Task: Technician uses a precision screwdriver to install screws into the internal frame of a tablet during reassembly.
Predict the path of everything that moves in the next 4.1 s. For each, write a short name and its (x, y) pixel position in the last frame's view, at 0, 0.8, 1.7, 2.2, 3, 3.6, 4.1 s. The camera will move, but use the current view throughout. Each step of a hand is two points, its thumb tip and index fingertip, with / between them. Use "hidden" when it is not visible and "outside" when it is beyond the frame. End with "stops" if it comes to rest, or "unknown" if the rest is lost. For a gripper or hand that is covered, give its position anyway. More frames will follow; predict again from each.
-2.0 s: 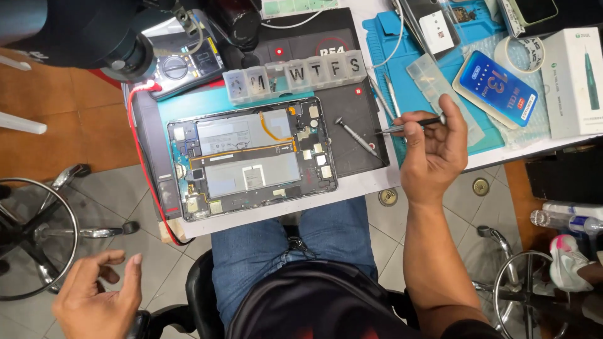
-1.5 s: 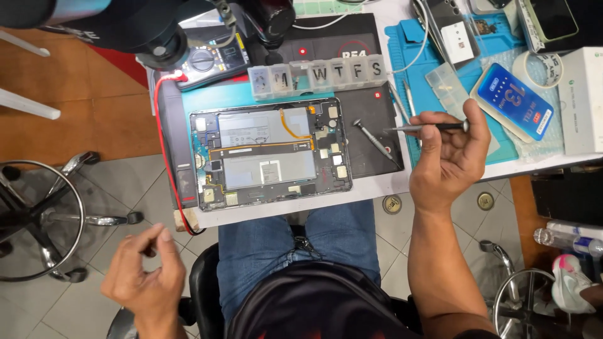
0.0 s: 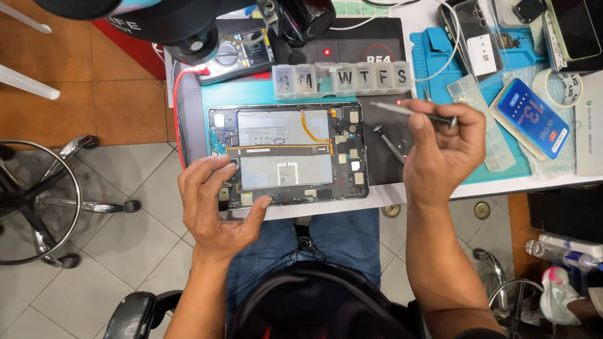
precision screwdriver with black and silver handle: (416, 114) (312, 172) (310, 173) (308, 174) (307, 175) (311, 141) (223, 98)
left hand: (270, 194)/(233, 167) (265, 189)/(255, 172) (256, 185)/(257, 184) (254, 183)/(256, 184) (255, 184)/(255, 184) (248, 187)/(249, 186) (218, 185)/(209, 189)
right hand: (415, 114)/(442, 112) (317, 174)/(337, 154) (315, 174)/(334, 155) (314, 175)/(332, 156) (312, 175)/(330, 156) (314, 143)/(342, 116) (222, 91)/(214, 71)

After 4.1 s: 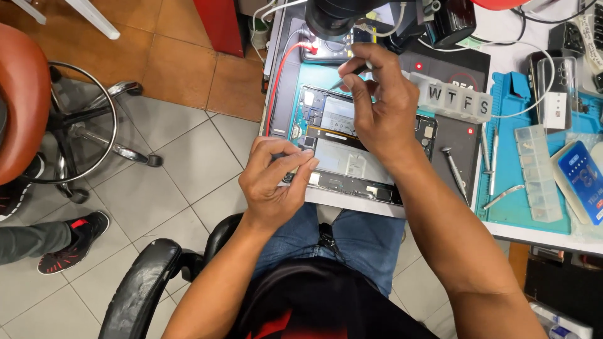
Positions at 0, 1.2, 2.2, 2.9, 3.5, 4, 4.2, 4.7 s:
precision screwdriver with black and silver handle: (351, 77) (345, 75) (348, 73) (375, 148) (368, 146) stops
left hand: (313, 155)/(309, 156) (313, 154)/(311, 155) (317, 155)/(315, 156) (324, 144)/(321, 143) stops
right hand: (351, 71)/(356, 51) (328, 69)/(339, 47) (330, 76)/(340, 54) (381, 151)/(416, 119) (374, 149)/(402, 122) stops

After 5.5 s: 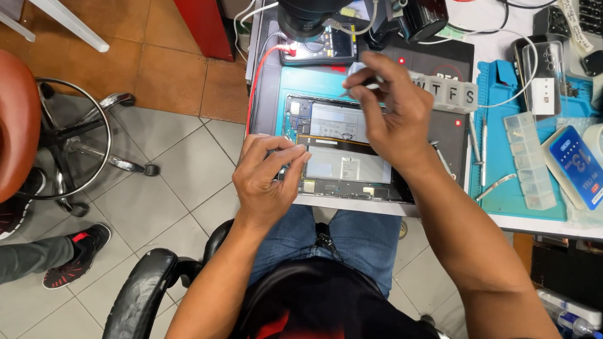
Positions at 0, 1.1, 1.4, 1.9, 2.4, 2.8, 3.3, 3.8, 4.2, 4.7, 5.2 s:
precision screwdriver with black and silver handle: (363, 83) (342, 80) (341, 77) (341, 76) (339, 77) (356, 154) (352, 154) (357, 156) (357, 158) (336, 157) (331, 155)
right hand: (360, 84)/(366, 58) (318, 81)/(335, 62) (328, 72)/(337, 60) (327, 76)/(330, 51) (329, 79)/(333, 43) (361, 160)/(390, 130) (355, 158)/(381, 131) (362, 161)/(388, 139) (362, 164)/(391, 142) (323, 162)/(322, 162) (319, 159)/(320, 163)

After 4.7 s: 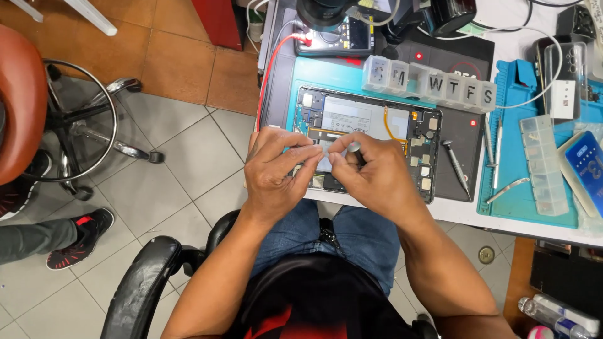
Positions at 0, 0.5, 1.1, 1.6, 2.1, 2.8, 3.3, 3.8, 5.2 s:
precision screwdriver with black and silver handle: (347, 152) (341, 149) (340, 156) (336, 164) (336, 163) (346, 243) (337, 250) (414, 195) (359, 145)
left hand: (320, 149)/(321, 151) (318, 151)/(321, 153) (322, 156)/(325, 160) (316, 157)/(319, 160) (315, 159)/(319, 162) (313, 158)/(318, 161) (279, 149)/(287, 146) (276, 148)/(282, 145) (296, 151)/(302, 150)
right hand: (334, 156)/(333, 156) (329, 153)/(330, 157) (336, 155)/(337, 159) (328, 157)/(329, 165) (326, 158)/(328, 167) (326, 242)/(341, 249) (315, 249)/(326, 253) (402, 200)/(394, 190) (355, 153)/(400, 125)

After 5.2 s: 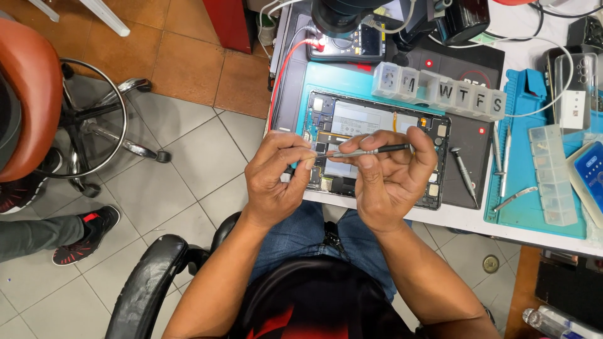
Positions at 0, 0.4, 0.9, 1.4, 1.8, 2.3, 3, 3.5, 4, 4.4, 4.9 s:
precision screwdriver with black and silver handle: (371, 151) (375, 150) (450, 145) (489, 160) (499, 169) (499, 170) (503, 112) (496, 110) (488, 108) (483, 103) (486, 107)
left hand: (308, 156)/(314, 154) (313, 158)/(318, 155) (313, 155)/(314, 148) (313, 156)/(310, 152) (318, 155)/(312, 151) stops
right hand: (366, 158)/(412, 133) (369, 157)/(414, 128) (442, 150)/(504, 133) (487, 162)/(546, 152) (499, 172)/(559, 166) (498, 173)/(558, 168) (499, 115)/(543, 94) (491, 113)/(531, 90) (475, 106)/(517, 88) (484, 98)/(507, 79) (488, 105)/(496, 92)

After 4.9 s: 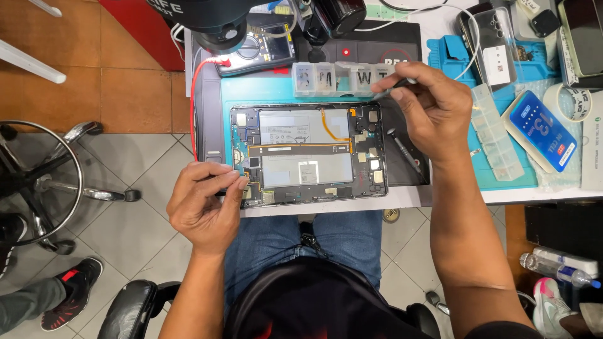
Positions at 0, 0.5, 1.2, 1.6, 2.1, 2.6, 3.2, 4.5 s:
precision screwdriver with black and silver handle: (394, 88) (399, 85) (394, 85) (458, 110) (406, 164) (398, 166) (394, 164) (419, 141)
left hand: (242, 175)/(235, 177) (247, 175)/(239, 177) (250, 175)/(241, 176) (268, 177)/(257, 184) (348, 169)/(346, 169) (352, 169)/(349, 168) (351, 168)/(348, 169) (351, 177)/(349, 161)
right hand: (395, 85)/(397, 71) (390, 76)/(411, 62) (379, 79)/(395, 65) (452, 107)/(505, 91) (416, 166)/(453, 144) (402, 169)/(432, 147) (399, 166)/(425, 147) (419, 138)/(440, 117)

